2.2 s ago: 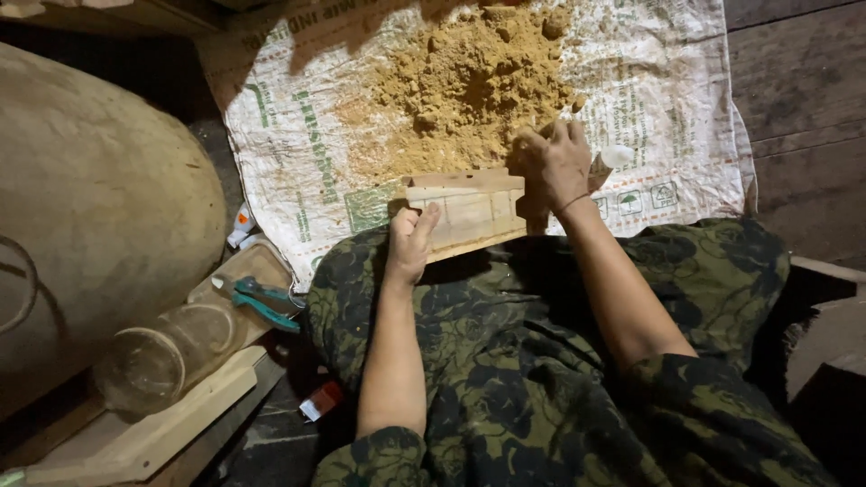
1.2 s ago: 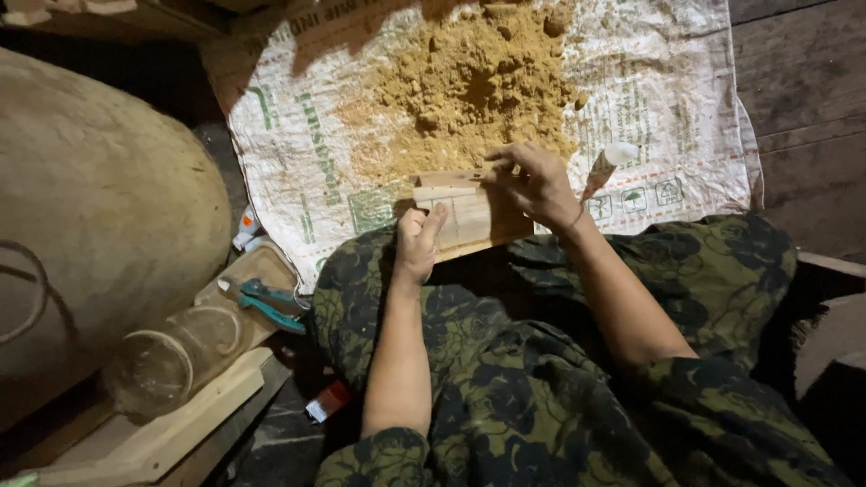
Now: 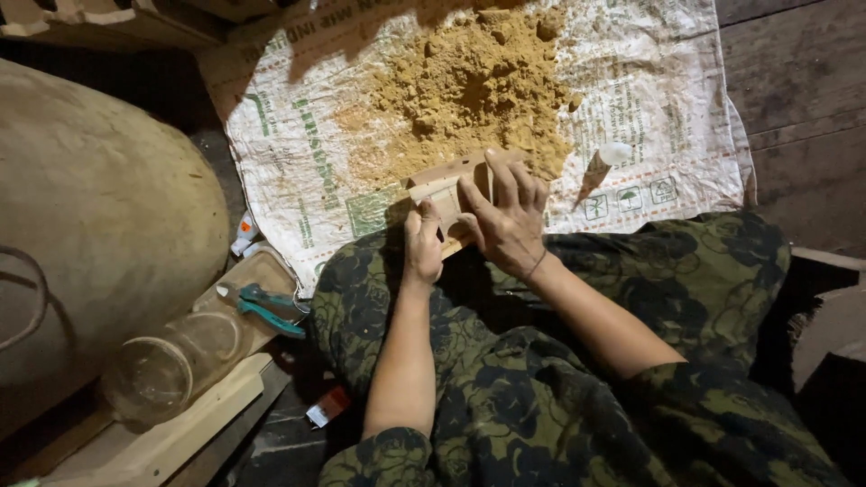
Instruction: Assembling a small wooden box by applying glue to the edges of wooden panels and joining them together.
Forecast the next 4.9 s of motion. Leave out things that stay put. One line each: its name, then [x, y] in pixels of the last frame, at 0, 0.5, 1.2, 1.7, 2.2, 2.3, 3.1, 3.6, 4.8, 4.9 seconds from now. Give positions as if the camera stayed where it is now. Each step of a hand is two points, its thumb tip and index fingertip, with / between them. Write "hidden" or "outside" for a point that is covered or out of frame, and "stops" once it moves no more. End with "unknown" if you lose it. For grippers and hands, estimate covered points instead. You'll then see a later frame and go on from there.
left hand: [425, 192]/[447, 200] [426, 200]/[443, 215] [428, 179]/[452, 214] [427, 213]/[431, 205] [451, 217]/[447, 226] [449, 224]/[443, 232] [465, 221]/[461, 230] [460, 227]/[454, 216] [452, 220]/[438, 231] [443, 215]/[425, 225]
right hand: [457, 212]/[463, 180] [450, 221]/[453, 187] [447, 226]/[448, 186] [520, 146]/[519, 139] [486, 159]/[499, 168] [442, 184]/[449, 177] [453, 225]/[442, 187] [442, 225]/[432, 196] [459, 210]/[453, 193] [466, 201]/[462, 172]

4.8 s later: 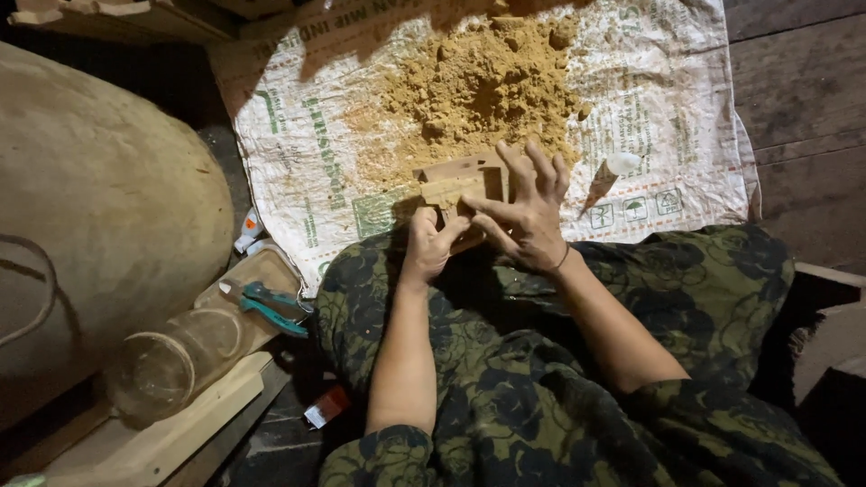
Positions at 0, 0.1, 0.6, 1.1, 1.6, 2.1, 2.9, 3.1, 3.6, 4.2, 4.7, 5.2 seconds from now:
small wooden box: [468, 193] [469, 196] [467, 191] [466, 189] [478, 204] stops
left hand: [461, 223]/[446, 234] [451, 218]/[433, 227] [451, 220]/[447, 231] [458, 220]/[453, 226] [451, 222]/[449, 217] [458, 224]/[459, 218] [451, 222]/[448, 227] [449, 224]/[445, 227] [453, 229]/[453, 226] [443, 226]/[443, 221] [469, 226]/[466, 224] [454, 224]/[448, 227]
right hand: [470, 213]/[464, 196] [478, 205]/[474, 176] [459, 218]/[456, 192] [449, 225]/[440, 197] [528, 160]/[529, 143] [516, 167]/[518, 142] [537, 161]/[542, 158] [505, 192]/[514, 181] [507, 171]/[519, 165] [512, 181]/[522, 163] [512, 171]/[515, 148] [531, 144]/[534, 134]

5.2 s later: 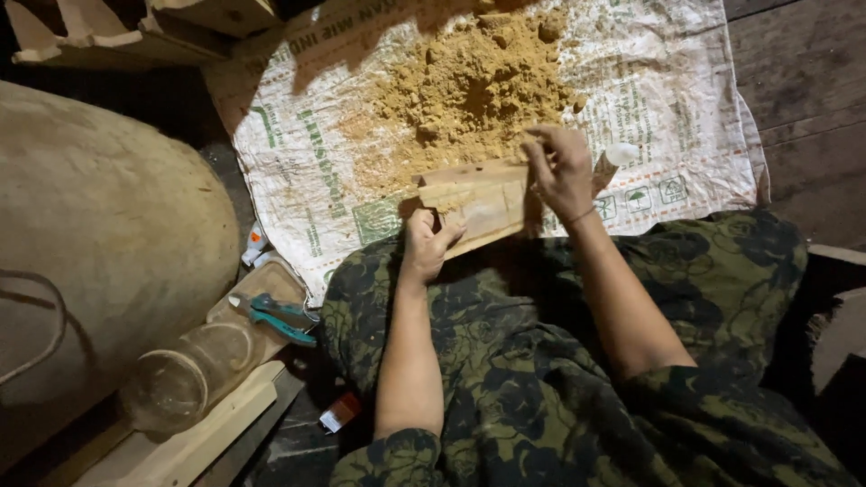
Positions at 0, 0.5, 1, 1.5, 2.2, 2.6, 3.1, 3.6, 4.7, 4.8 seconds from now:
right hand: [525, 141]/[527, 132] [546, 148]/[549, 153] [506, 174]/[506, 169] [508, 161]/[504, 153] [457, 234]/[444, 204] [491, 194]/[471, 172] [529, 159]/[518, 146] [509, 153]/[517, 125] [608, 187]/[653, 161] [601, 170]/[652, 145]

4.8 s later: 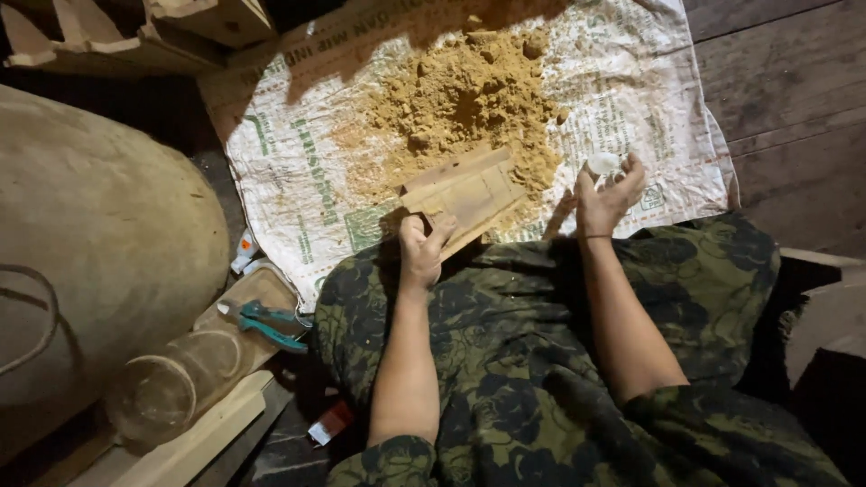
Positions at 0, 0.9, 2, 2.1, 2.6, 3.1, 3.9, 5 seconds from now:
small white glue bottle: [604, 168] [442, 221] [425, 224] [425, 224] [425, 225] [423, 224] [448, 211] [475, 198]
left hand: [442, 222]/[425, 241] [450, 226]/[437, 238] [454, 222]/[443, 230] [465, 220]/[457, 227] [468, 214]/[461, 221] [472, 221]/[464, 216] [461, 218]/[450, 235] [457, 217]/[454, 237]
right hand: [584, 178]/[631, 154] [457, 229]/[456, 215] [450, 229]/[439, 222] [448, 230]/[438, 223] [442, 229]/[437, 228] [441, 228]/[438, 228] [467, 217]/[457, 215] [494, 205]/[480, 199]

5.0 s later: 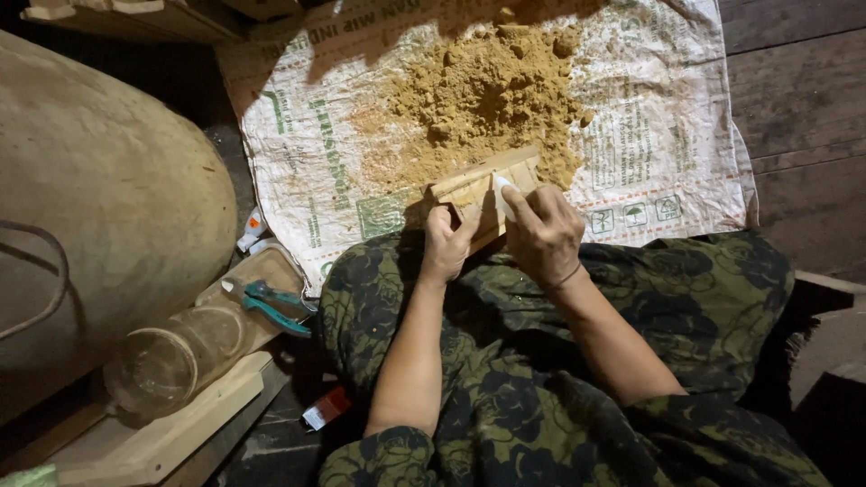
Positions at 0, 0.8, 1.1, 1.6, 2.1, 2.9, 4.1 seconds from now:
small wooden box: [484, 196] [485, 199] [485, 199] [486, 198] [480, 190] [414, 168] [494, 219]
small white glue bottle: [506, 193] [525, 185] [533, 184] [545, 178] [606, 168] [625, 168] [630, 170]
left hand: [475, 212]/[470, 232] [465, 223]/[462, 218] [463, 225]/[460, 218] [461, 227]/[458, 219] [456, 220]/[451, 216] [407, 199]/[407, 200] [402, 209]/[430, 233]
right hand: [517, 203]/[504, 195] [538, 196]/[523, 187] [545, 194]/[529, 183] [556, 190]/[541, 176] [594, 174]/[614, 166] [621, 169]/[633, 166] [544, 185]/[540, 218]

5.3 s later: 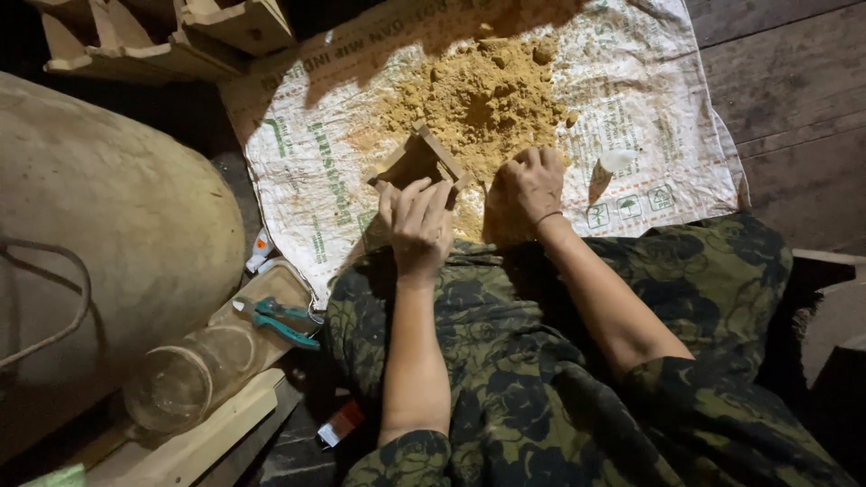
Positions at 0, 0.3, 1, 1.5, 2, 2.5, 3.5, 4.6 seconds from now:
small wooden box: [419, 173] [428, 173] [444, 191] [456, 203] [467, 206] [463, 207] [466, 209] [482, 204]
left hand: [437, 204]/[448, 184] [462, 196]/[407, 164] [452, 242]/[393, 176] [470, 248]/[410, 157] [479, 253]/[428, 159] [475, 252]/[418, 166] [477, 251]/[421, 167] [494, 241]/[432, 173]
right hand: [505, 174]/[511, 172] [510, 168]/[511, 167] [494, 170]/[494, 163] [504, 178]/[502, 171] [508, 176]/[503, 174] [513, 179]/[506, 170] [517, 173]/[505, 175] [517, 173]/[520, 171]

